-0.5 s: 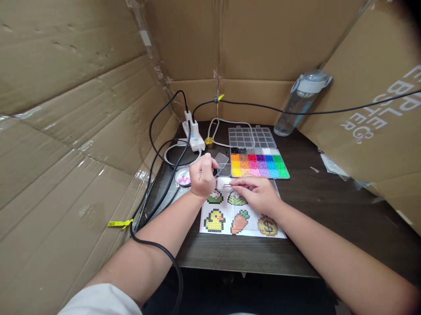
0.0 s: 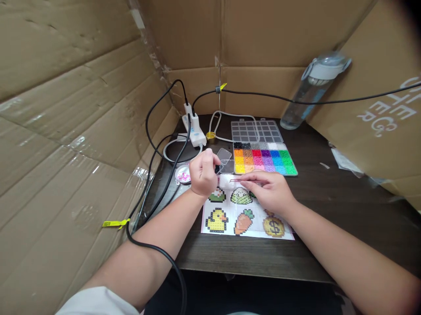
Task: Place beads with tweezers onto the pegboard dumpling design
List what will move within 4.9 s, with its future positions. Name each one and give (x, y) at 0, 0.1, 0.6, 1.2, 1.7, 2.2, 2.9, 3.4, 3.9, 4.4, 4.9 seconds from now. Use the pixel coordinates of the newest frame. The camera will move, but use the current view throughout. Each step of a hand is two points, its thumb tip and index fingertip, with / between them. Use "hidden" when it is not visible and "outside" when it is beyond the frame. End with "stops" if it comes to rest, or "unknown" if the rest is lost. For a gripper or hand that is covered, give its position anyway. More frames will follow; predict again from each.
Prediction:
pink tweezers: (245, 180) (245, 181) (246, 180) (246, 180) (247, 180) (256, 171) (282, 178) stops
right hand: (240, 182)/(236, 180) (240, 182)/(236, 180) (242, 181)/(238, 181) (242, 181)/(238, 181) (242, 179)/(240, 180) (253, 172)/(254, 171) (278, 180)/(277, 179) stops

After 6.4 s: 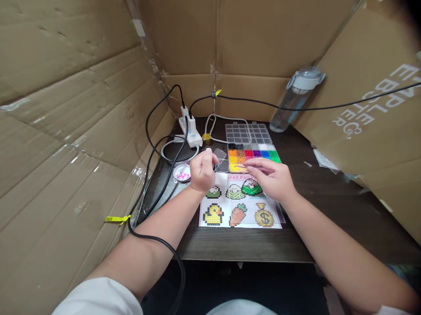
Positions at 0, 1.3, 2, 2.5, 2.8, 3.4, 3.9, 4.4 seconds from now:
pink tweezers: (251, 166) (239, 177) (233, 178) (237, 177) stops
left hand: (208, 149)/(217, 165) (207, 150)/(216, 166) (215, 151)/(207, 169) (211, 160)/(203, 169) (214, 155)/(205, 169) stops
right hand: (247, 169)/(244, 166) (234, 179)/(231, 178) (230, 181)/(226, 179) (233, 179)/(230, 178) stops

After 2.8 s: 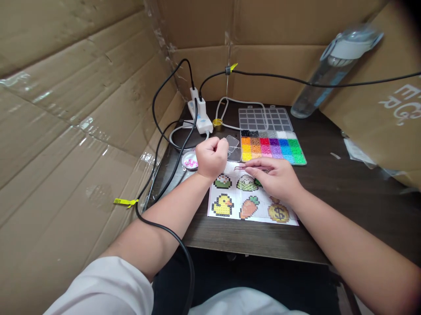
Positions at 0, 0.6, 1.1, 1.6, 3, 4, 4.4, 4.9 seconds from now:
pink tweezers: (250, 167) (251, 167) (250, 167) (250, 167) (249, 168) (288, 166) (289, 168) (287, 169)
right hand: (246, 169)/(242, 167) (246, 167)/(244, 166) (246, 168)/(243, 167) (246, 168)/(243, 168) (245, 169)/(242, 168) (282, 168)/(281, 168) stops

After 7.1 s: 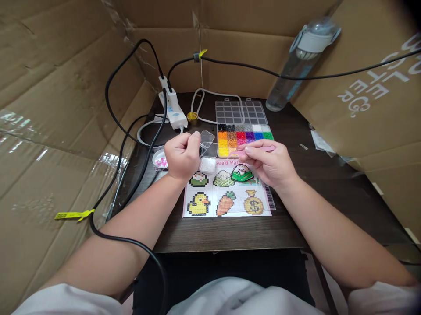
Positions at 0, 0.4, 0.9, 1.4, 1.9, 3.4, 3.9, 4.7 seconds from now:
pink tweezers: (255, 149) (239, 155) (225, 166) (226, 165) (225, 166) (255, 147) (263, 164) (259, 165)
right hand: (244, 149)/(245, 148) (232, 159)/(232, 154) (222, 167)/(217, 166) (223, 167)/(219, 165) (222, 167)/(217, 166) (251, 151)/(252, 147) (258, 164)/(257, 163) (256, 166)/(254, 166)

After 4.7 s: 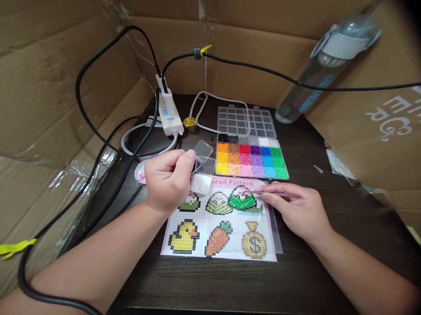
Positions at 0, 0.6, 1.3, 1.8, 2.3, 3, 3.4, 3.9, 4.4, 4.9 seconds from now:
pink tweezers: (266, 192) (267, 193) (266, 193) (253, 183) (225, 186) stops
right hand: (262, 193)/(259, 193) (262, 195)/(260, 193) (264, 195)/(262, 193) (252, 188)/(246, 182) (223, 188)/(214, 186) (222, 187)/(217, 183) stops

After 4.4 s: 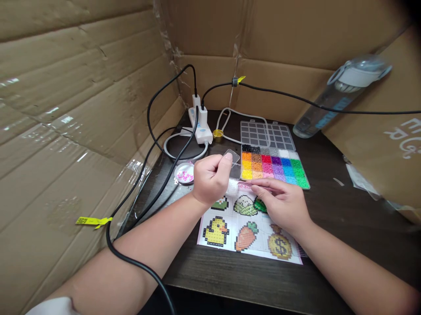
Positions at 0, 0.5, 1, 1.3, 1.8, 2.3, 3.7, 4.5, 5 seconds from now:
pink tweezers: (257, 185) (256, 184) (257, 184) (276, 176) (298, 192) (292, 194) (291, 195) stops
right hand: (252, 186)/(248, 183) (252, 186)/(247, 184) (254, 185)/(249, 183) (273, 176)/(268, 174) (294, 193)/(290, 190) (288, 195)/(283, 194) (287, 197)/(283, 195) stops

